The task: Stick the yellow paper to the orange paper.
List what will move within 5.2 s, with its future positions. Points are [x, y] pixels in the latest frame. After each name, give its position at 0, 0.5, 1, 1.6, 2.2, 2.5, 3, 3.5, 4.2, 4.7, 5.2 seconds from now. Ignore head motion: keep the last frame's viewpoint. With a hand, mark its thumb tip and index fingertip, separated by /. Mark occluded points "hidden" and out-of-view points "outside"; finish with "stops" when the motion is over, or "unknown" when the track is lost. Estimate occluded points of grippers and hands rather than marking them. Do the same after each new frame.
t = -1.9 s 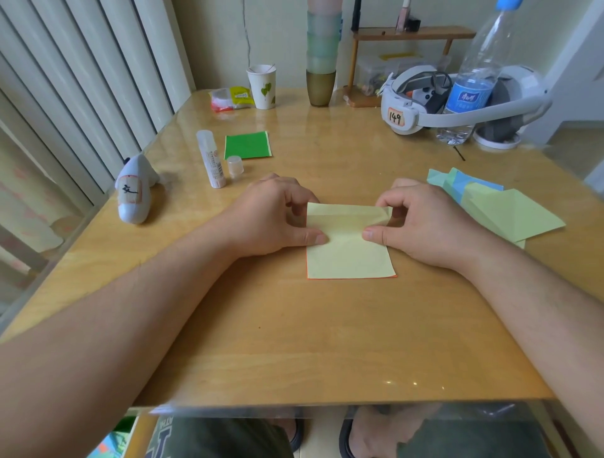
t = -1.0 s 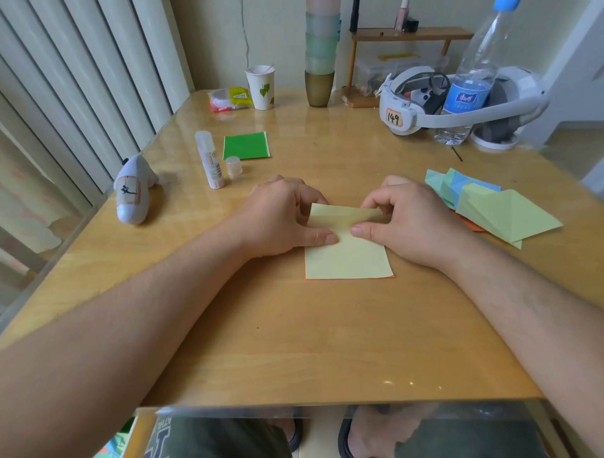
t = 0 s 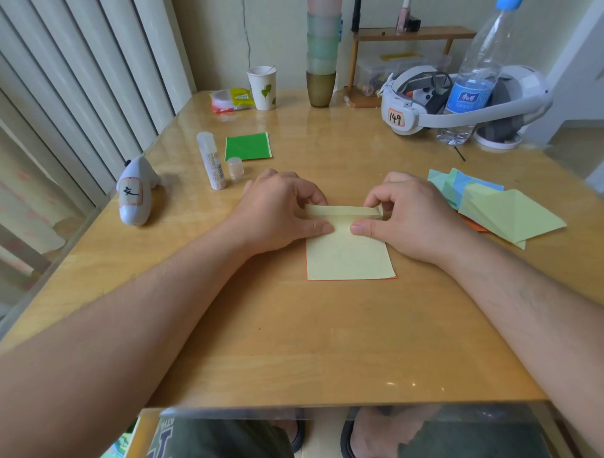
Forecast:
left hand: [333, 226]/[326, 210] [342, 220]/[334, 206] [343, 216]/[333, 207] [333, 213]/[328, 205] [332, 211]/[324, 205] [327, 211]/[316, 209] [332, 207]/[321, 206] [324, 207]/[311, 210] [325, 203]/[308, 207] [302, 198]/[308, 197] [331, 233]/[328, 209]
right hand: [347, 227]/[368, 219] [340, 226]/[359, 216] [328, 222]/[346, 214] [345, 220]/[364, 213] [340, 214]/[359, 214] [352, 215]/[369, 213] [331, 208]/[351, 211] [349, 207]/[366, 208] [344, 205]/[375, 207] [369, 200]/[372, 199] [366, 239]/[359, 204]

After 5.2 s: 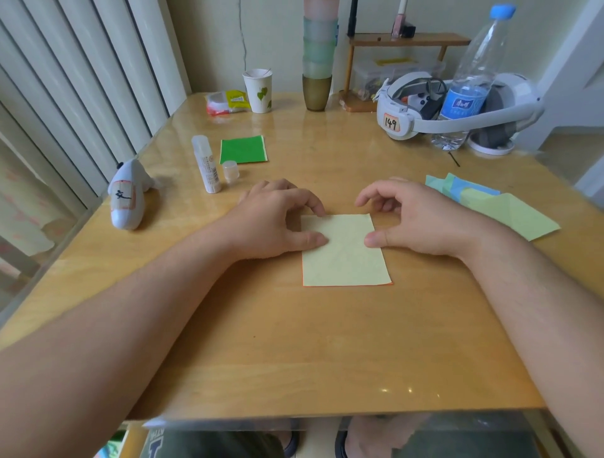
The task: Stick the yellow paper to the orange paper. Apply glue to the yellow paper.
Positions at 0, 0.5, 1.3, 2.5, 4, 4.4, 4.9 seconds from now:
yellow paper with orange backing: [342, 249] [346, 250] [349, 279] [331, 227] [346, 153] [337, 140] [264, 98]
left hand: [328, 238]/[324, 214] [351, 275]/[352, 234] [372, 258]/[391, 277] [372, 162]/[385, 139] [330, 183]/[333, 175] [311, 164]/[320, 158] [269, 168]/[262, 155]
right hand: [363, 245]/[356, 209] [381, 270]/[350, 200] [366, 187]/[358, 194] [391, 142]/[356, 202] [367, 187]/[374, 177] [360, 160]/[368, 175] [283, 113]/[288, 126]

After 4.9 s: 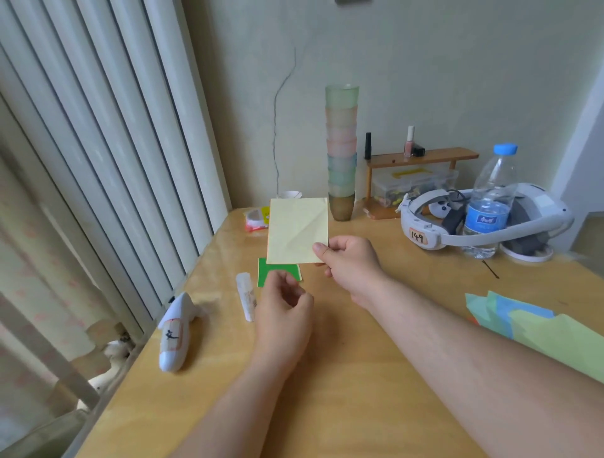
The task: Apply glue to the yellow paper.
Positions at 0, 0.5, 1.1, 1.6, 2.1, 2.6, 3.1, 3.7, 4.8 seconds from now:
yellow paper with orange backing: [297, 230] [276, 253] [276, 264] stops
yellow paper square: [571, 345] [571, 345] [571, 345] [558, 341] [546, 338] [435, 289] [363, 367] [390, 384] [388, 384]
left hand: [305, 298]/[299, 288] [309, 302]/[311, 300] [330, 310]/[333, 308] [445, 343]/[454, 333] [556, 378]/[529, 339] [418, 305]/[413, 285] [358, 358]/[368, 340] [370, 365]/[381, 342] [272, 301]/[231, 283]
right hand: [315, 243]/[321, 254] [292, 271]/[300, 271] [341, 293]/[330, 287] [539, 308]/[534, 298] [573, 316]/[573, 288] [460, 278]/[473, 266] [374, 415]/[369, 410] [398, 338]/[394, 336] [393, 352]/[393, 359]

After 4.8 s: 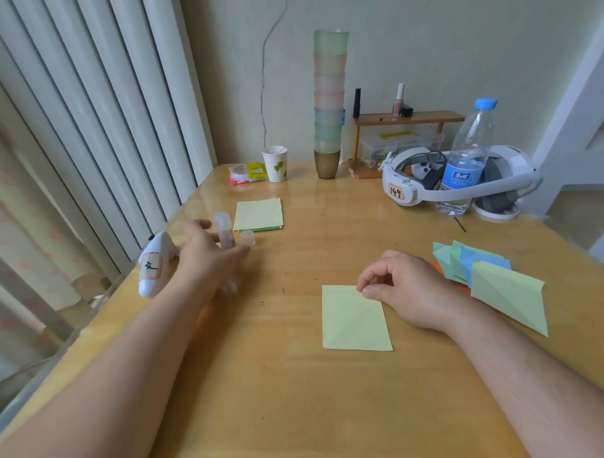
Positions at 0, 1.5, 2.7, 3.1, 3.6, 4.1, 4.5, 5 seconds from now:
white glue stick: [226, 241] [408, 233] [363, 260] [347, 267] [358, 268] [381, 267] [372, 259] [339, 267]
left hand: [250, 241]/[211, 224] [332, 292]/[313, 268] [331, 294]/[313, 273] [331, 297]/[314, 273] stops
right hand: [360, 287]/[359, 293] [427, 201]/[417, 233] [343, 247]/[363, 261] [328, 260]/[344, 268] [339, 268]/[355, 273] [366, 276]/[372, 272] [352, 235]/[369, 259] [314, 260]/[332, 271]

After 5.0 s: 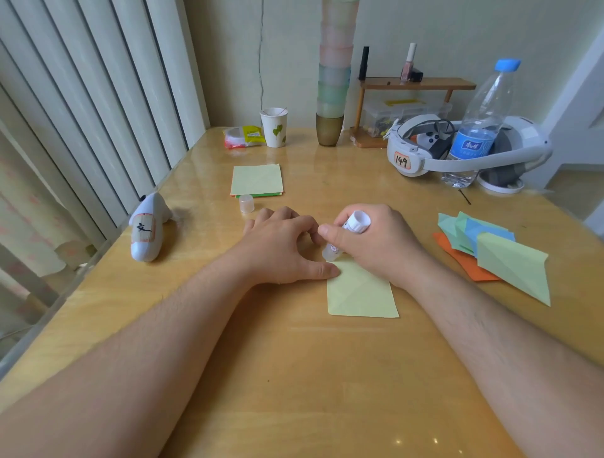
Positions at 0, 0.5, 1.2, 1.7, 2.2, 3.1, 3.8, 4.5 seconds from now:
white glue stick: [346, 234] [389, 233] [384, 221] [352, 234] [369, 235] [388, 223] [354, 234] [388, 239]
left hand: [339, 267]/[319, 237] [337, 269]/[323, 241] [338, 269]/[328, 239] [337, 269]/[327, 232] [338, 272]/[329, 235] [340, 284]/[330, 242] stops
right hand: [321, 226]/[338, 238] [370, 231]/[382, 237] [362, 204]/[377, 226] [331, 234]/[348, 240] [348, 240]/[367, 242] [367, 215]/[379, 227] [330, 230]/[355, 238] [368, 240]/[391, 240]

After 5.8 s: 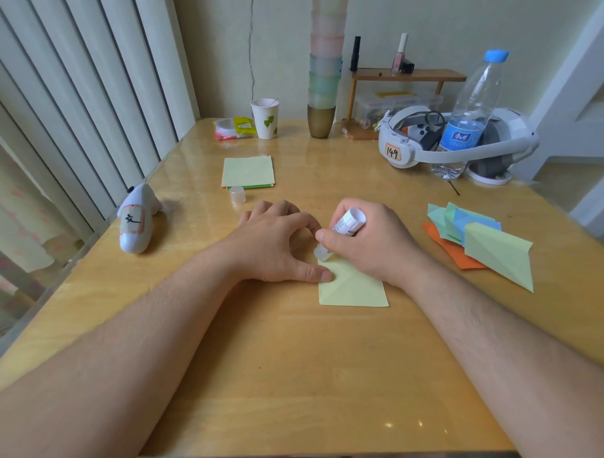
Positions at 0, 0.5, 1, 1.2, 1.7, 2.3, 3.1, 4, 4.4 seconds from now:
white glue stick: [342, 231] [380, 232] [389, 222] [376, 222] [345, 235] [374, 235] [391, 220] [337, 234] [363, 237]
right hand: [317, 232]/[340, 236] [358, 237]/[379, 234] [370, 226]/[389, 226] [354, 224]/[371, 224] [322, 238]/[339, 238] [353, 243]/[370, 240] [371, 223]/[386, 222] [315, 240]/[335, 238] [342, 245]/[360, 243]

